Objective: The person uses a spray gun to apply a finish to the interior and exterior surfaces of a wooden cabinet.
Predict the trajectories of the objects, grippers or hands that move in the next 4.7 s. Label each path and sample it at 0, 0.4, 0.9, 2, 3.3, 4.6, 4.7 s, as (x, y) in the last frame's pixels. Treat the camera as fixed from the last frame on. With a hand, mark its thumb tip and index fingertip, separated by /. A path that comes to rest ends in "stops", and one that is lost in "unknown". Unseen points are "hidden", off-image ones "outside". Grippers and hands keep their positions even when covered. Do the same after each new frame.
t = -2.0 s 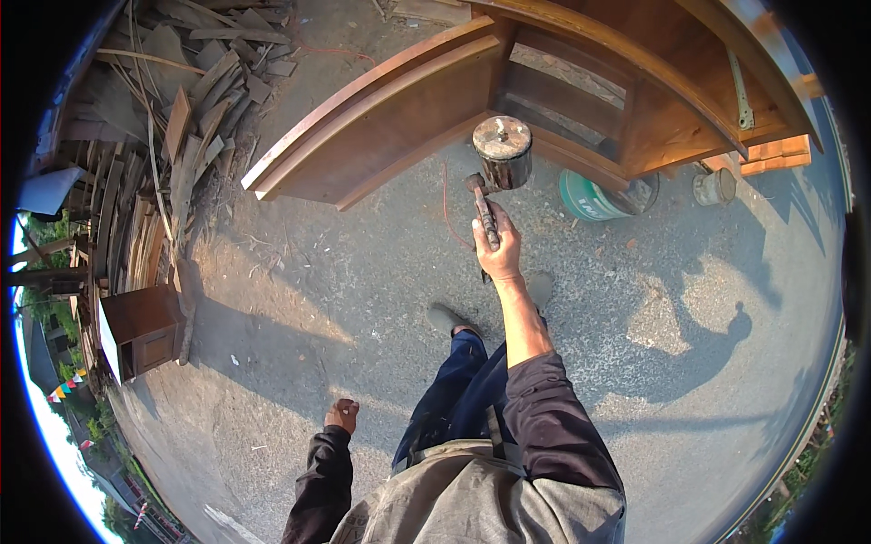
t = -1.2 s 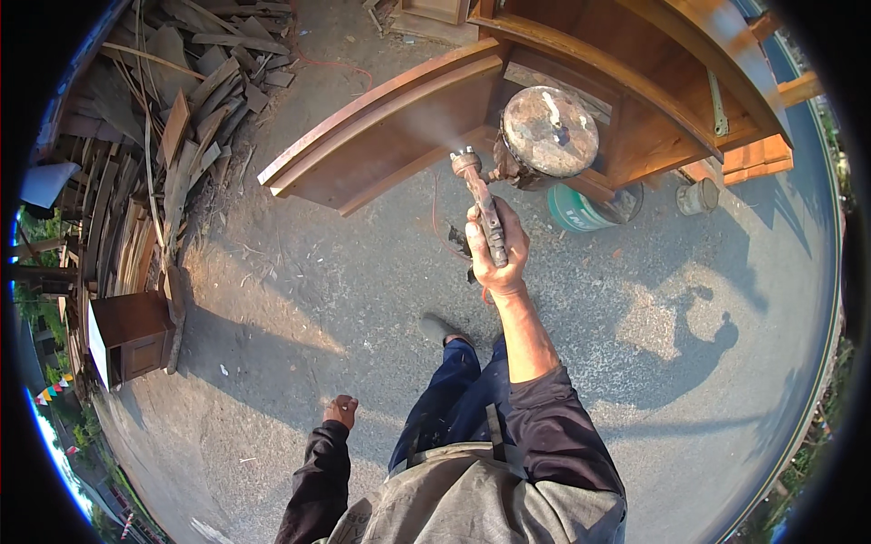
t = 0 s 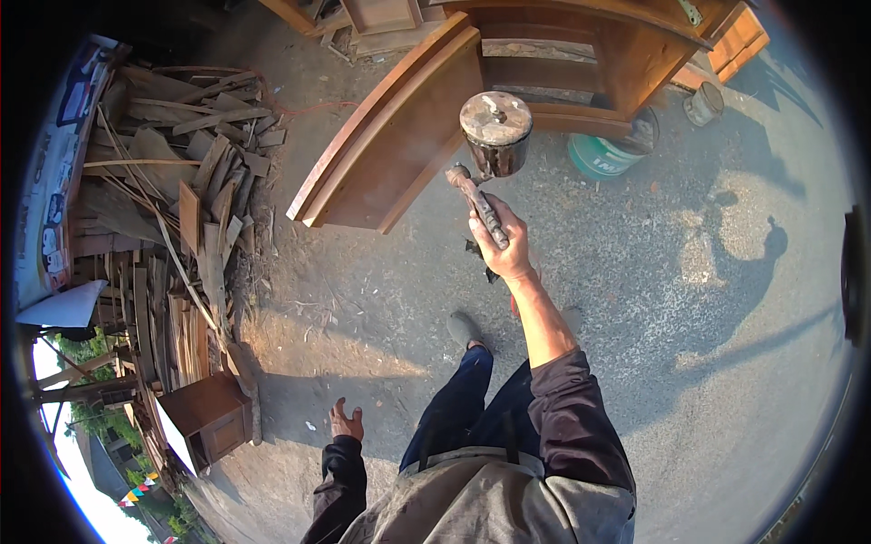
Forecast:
metal spray gun with paint cup: (485, 163) (484, 181) (481, 208) (475, 255) (430, 245) (390, 221) (411, 182)
left hand: (357, 410)/(341, 398) (348, 408)/(332, 394) (338, 406)/(322, 391) (331, 390)/(314, 376) (327, 398)/(310, 384) (337, 390)/(320, 376) (338, 386)/(321, 372)
right hand: (474, 221)/(481, 198) (467, 247)/(474, 218) (474, 256)/(481, 239) (466, 315)/(473, 290) (421, 311)/(426, 285) (402, 294)/(402, 264) (417, 266)/(420, 231)

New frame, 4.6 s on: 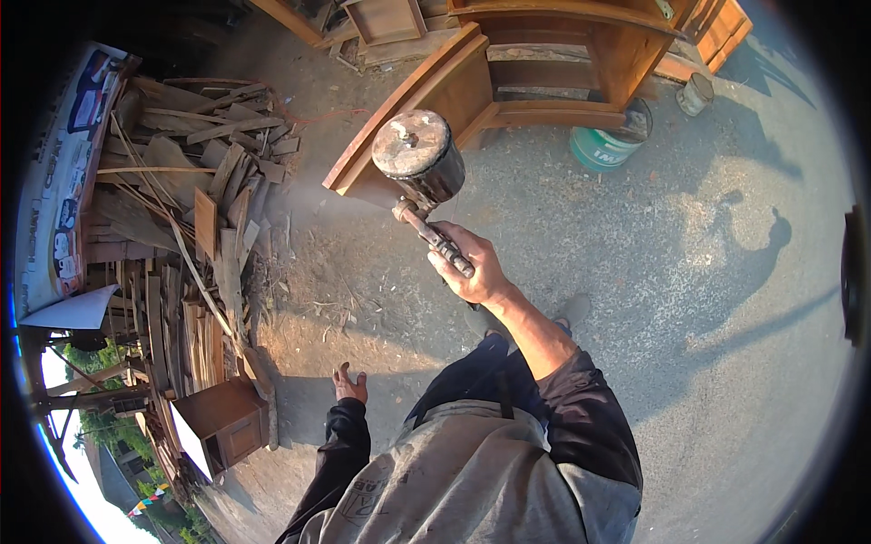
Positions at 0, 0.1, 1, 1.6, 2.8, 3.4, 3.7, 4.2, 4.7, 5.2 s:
metal spray gun with paint cup: (423, 190) (441, 157) (467, 40) (357, 149) (428, 196) (549, 146) (534, 154) (444, 223) (529, 127) (562, 71)
red air hose: hidden hidden (479, 211) (440, 341) hidden (498, 261) (486, 279) (503, 292) (507, 275) (535, 245)
left hand: (362, 375)/(345, 362) (364, 372)/(346, 359) (374, 366)/(357, 357) (382, 370)/(365, 365) (383, 370)/(364, 361) (442, 333)/(425, 322) (449, 281)/(434, 271) (466, 265)/(454, 259) (467, 247)/(461, 239) (450, 253)/(442, 248)
right hand: (434, 253)/(434, 227) (448, 226)/(449, 197) (482, 108)/(491, 77) (392, 216)/(387, 183) (463, 263)/(453, 228) (530, 181)/(535, 167) (514, 186)/(520, 172) (459, 250)/(454, 236) (523, 160)/(526, 147) (557, 98)/(556, 85)

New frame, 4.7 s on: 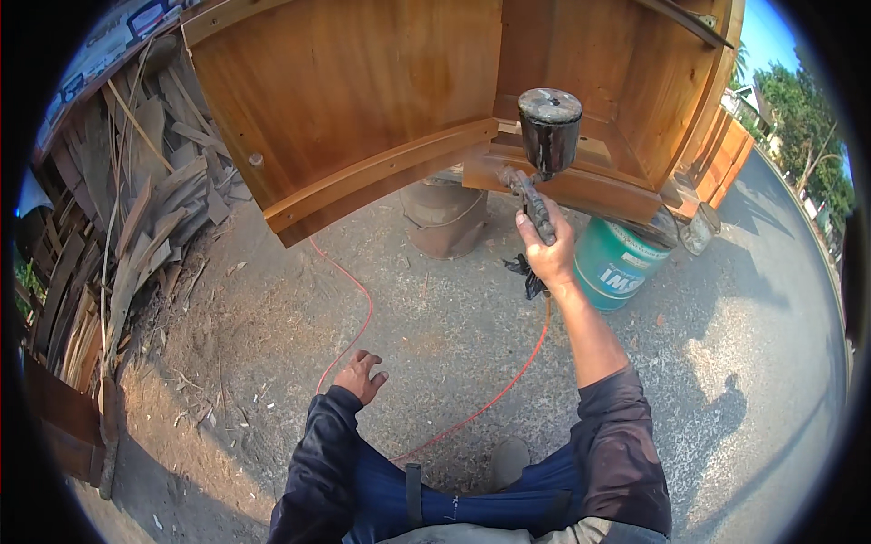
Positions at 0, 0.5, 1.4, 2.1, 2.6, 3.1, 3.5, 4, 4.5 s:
metal spray gun with paint cup: (542, 160) (608, 47) (604, 156) (778, 155) (757, 71) outside (716, 32) (825, 136) (758, 61)
red air hose: (442, 435) (527, 370) (535, 323) (552, 341) (567, 316) (556, 299) (539, 301) (506, 310) (499, 307)
left hand: (385, 377)/(378, 363) (358, 381)/(348, 371) (350, 371)/(340, 357) (364, 359)/(354, 347) (354, 372)/(342, 362) (339, 380)/(324, 373) (345, 374)/(330, 366) (356, 370)/(341, 360) (348, 372)/(334, 363)
right hand: (520, 220)/(527, 201) (598, 89)/(597, 75) (601, 212)/(604, 193) (745, 177)/(754, 170) (725, 86)/(735, 81) outside (681, 48)/(691, 41) (793, 136)/(805, 136) (727, 77)/(734, 83)

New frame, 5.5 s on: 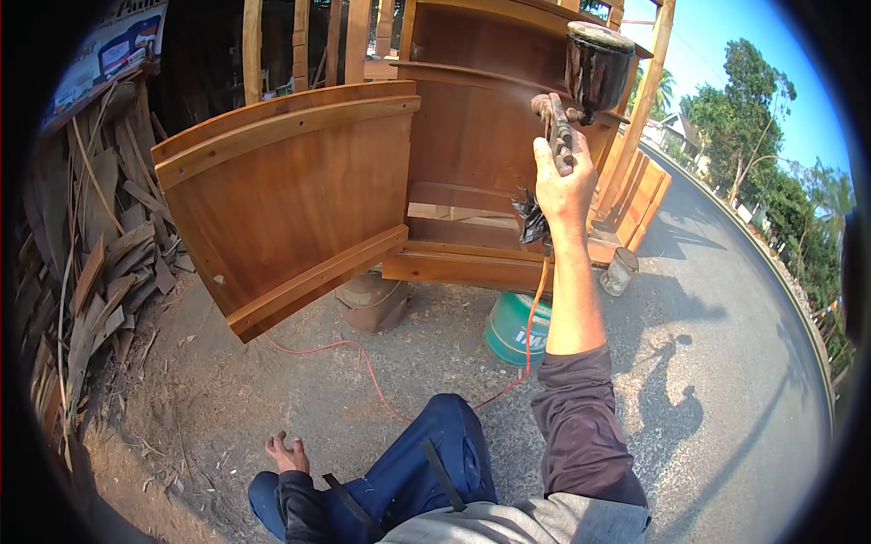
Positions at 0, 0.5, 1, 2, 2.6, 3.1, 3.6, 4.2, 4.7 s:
metal spray gun with paint cup: (578, 106) (691, 160) (542, 58) (715, 108) (657, 201) (604, 280) (581, 305) (384, 339) (520, 239)
red air hose: (388, 404) (394, 411) (371, 420) (435, 376) (427, 406) (412, 400) (393, 398) (352, 389) (374, 353)
left hand: (296, 441)/(283, 434) (307, 435)/(297, 428) (296, 429)/(285, 423) (294, 431)/(282, 425) (292, 430)/(281, 423) (291, 429)/(279, 422) (287, 433)/(275, 427) (283, 439)/(270, 432) (291, 484)/(274, 469)
right hand: (543, 141)/(555, 129) (648, 184)/(667, 179) (501, 100)/(509, 88) (683, 116)/(695, 115) (628, 232)/(640, 221) (579, 313)/(595, 303) (551, 334)/(566, 322) (384, 396)/(383, 372) (483, 297)/(503, 269)

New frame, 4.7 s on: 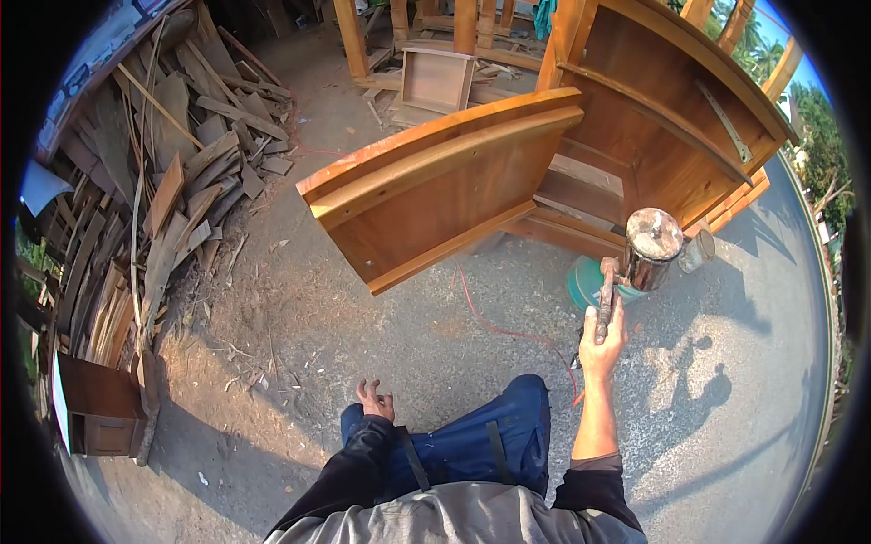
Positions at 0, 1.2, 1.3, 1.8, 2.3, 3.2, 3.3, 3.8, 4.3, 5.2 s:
metal spray gun with paint cup: (630, 272) (309, 339) (313, 337) (343, 354) (253, 362) (302, 272) (397, 221) (674, 87) (463, 120) (840, 282)
red air hose: (497, 330) (211, 329) (215, 329) (294, 392) (256, 394) (244, 398) (258, 399) (347, 425) (363, 458) (570, 439)
left hand: (385, 395)/(373, 381) (194, 353)/(193, 336) (197, 351)/(196, 334) (268, 402)/(282, 389) (240, 414)/(268, 397) (213, 332)/(225, 314) (222, 337)/(234, 318) (258, 393)/(262, 364) (264, 418)/(255, 389) (478, 433)/(475, 417)
right hand: (589, 310)/(609, 291) (261, 335)/(283, 336) (264, 335)/(286, 336) (302, 351)/(320, 355) (213, 327)/(242, 345) (213, 370)/(255, 366) (280, 349)/(334, 345) (645, 138)/(663, 124) (448, 291)/(464, 219) (833, 326)/(828, 309)

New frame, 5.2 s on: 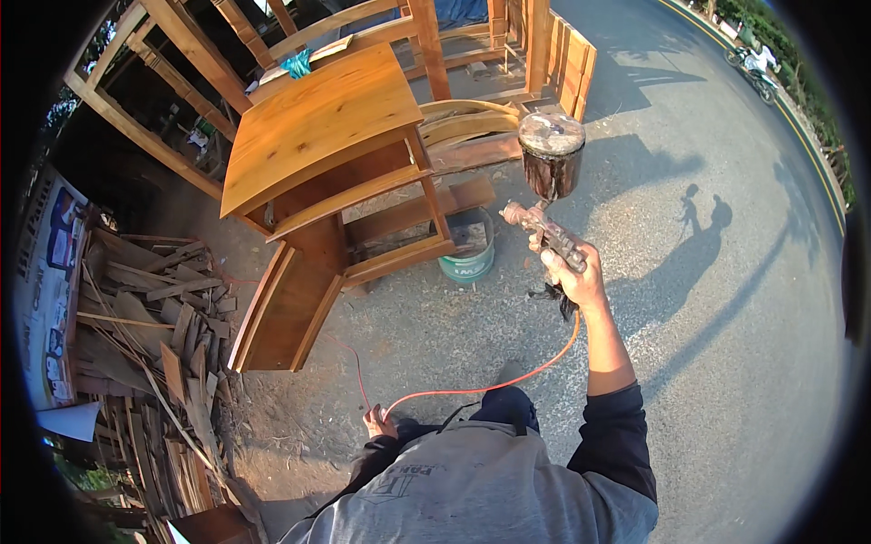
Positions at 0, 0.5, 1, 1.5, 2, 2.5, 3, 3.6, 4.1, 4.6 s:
metal spray gun with paint cup: (547, 194) (509, 93) (463, 46) (457, 21) (469, 55) (457, 56) (456, 30) (486, 90) (497, 109) (495, 94)
red air hose: (456, 392) (477, 339) (486, 314) (508, 289) (525, 296) (524, 288) (533, 247) (564, 115) hidden hidden
left hand: (384, 413)/(377, 405) (431, 385)/(423, 388) (461, 363)/(447, 363) (497, 335)/(482, 339) (504, 311)/(489, 317) (506, 313)/(491, 320) (522, 305)/(505, 307) (549, 122)/(532, 100) (567, 134)/(564, 116) (565, 112)/(561, 101)
right hand: (543, 252)/(538, 234) (531, 133)/(521, 129) (474, 71)/(468, 71) (457, 41)/(457, 40) (498, 77)/(483, 66) (487, 79)/(472, 72) (467, 56)/(460, 49) (524, 113)/(503, 104) (552, 149)/(524, 117) (547, 134)/(522, 110)

